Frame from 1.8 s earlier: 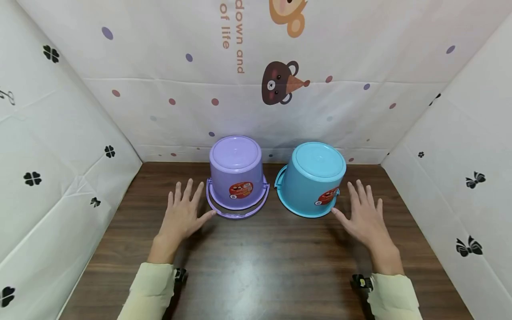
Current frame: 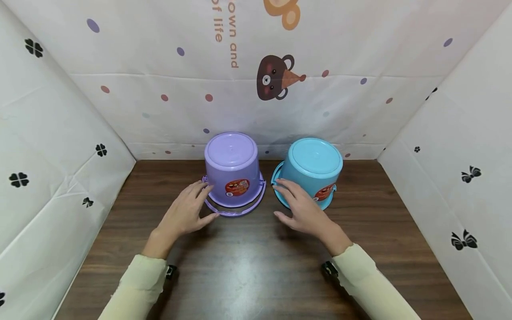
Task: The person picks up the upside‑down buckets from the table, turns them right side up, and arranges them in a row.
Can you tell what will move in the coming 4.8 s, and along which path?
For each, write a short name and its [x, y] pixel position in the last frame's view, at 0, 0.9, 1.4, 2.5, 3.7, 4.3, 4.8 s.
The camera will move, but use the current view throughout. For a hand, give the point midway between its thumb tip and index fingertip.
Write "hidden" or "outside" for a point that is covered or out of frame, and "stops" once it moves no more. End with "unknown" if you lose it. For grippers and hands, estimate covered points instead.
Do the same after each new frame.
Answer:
left hand: [215, 202] [202, 192] [203, 188] [201, 188] [201, 192] [200, 186] [199, 186]
right hand: [276, 201] [265, 193] [265, 191] [259, 190] stops

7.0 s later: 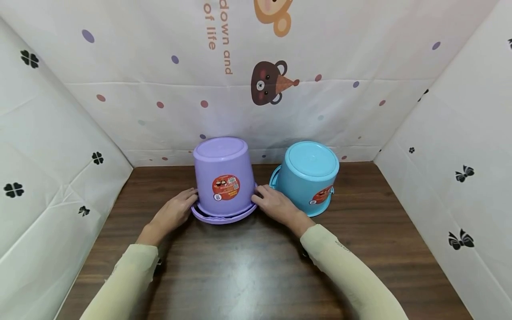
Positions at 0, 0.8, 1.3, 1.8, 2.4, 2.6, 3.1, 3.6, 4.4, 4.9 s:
purple plastic bucket: [223, 178] [226, 177] [226, 173] [229, 168] [230, 171] [230, 171] [229, 174] [227, 179] stops
left hand: [194, 202] [192, 202] [192, 198] [190, 193] [193, 187] [194, 184] [194, 176] [193, 172] [192, 163] [192, 158]
right hand: [256, 200] [258, 200] [260, 201] [261, 200] [265, 197] [265, 196] [264, 191] [263, 188] [262, 179] [263, 172]

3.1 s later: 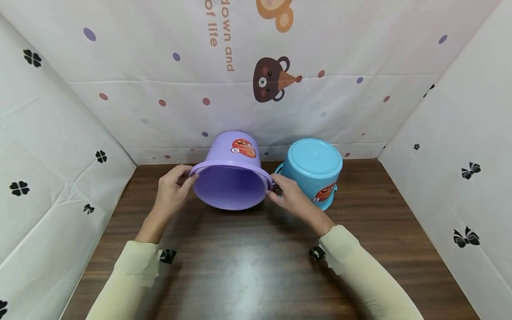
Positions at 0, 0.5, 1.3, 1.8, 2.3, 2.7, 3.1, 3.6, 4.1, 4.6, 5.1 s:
left hand: [196, 174] [196, 170] [194, 161] [194, 156] [194, 150] [191, 146] [190, 144] [190, 147] [190, 149] stops
right hand: [267, 189] [265, 186] [264, 177] [265, 170] [263, 165] [262, 159] [261, 155] stops

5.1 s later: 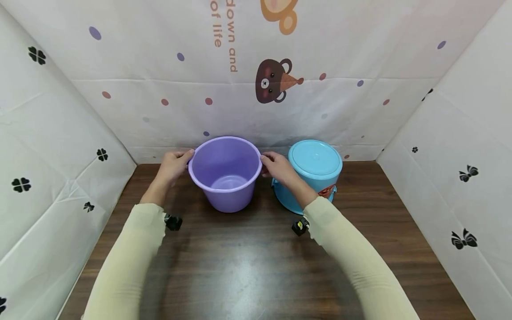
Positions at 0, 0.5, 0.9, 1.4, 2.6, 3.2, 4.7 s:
left hand: [193, 151] [192, 153] [191, 158] [192, 155] [192, 154] [186, 152] [232, 166]
right hand: [262, 155] [262, 159] [261, 160] [261, 156] [261, 153] [267, 154] [306, 196]

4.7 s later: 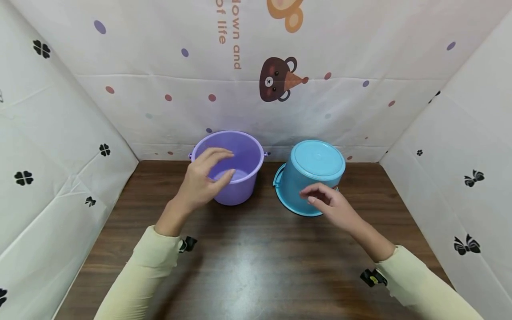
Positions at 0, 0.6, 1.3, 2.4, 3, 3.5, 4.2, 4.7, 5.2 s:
left hand: [234, 164] [266, 186] [282, 198] [280, 195] [280, 196] [282, 198] stops
right hand: [308, 197] [333, 209] [342, 211] [340, 203] stops

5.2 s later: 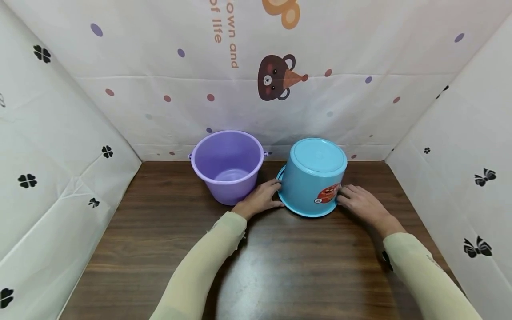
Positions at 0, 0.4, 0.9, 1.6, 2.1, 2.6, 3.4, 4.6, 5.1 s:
turquoise plastic bucket: [313, 177] [312, 175] [313, 175] [314, 174] [314, 170] [316, 167] [316, 160] [318, 166] [317, 170]
left hand: [285, 199] [285, 197] [285, 196] [282, 194] [283, 193] [285, 191] [285, 189] [286, 180] [285, 176]
right hand: [341, 203] [343, 202] [345, 202] [349, 201] [353, 197] [354, 192] [358, 189] [363, 183] [361, 177]

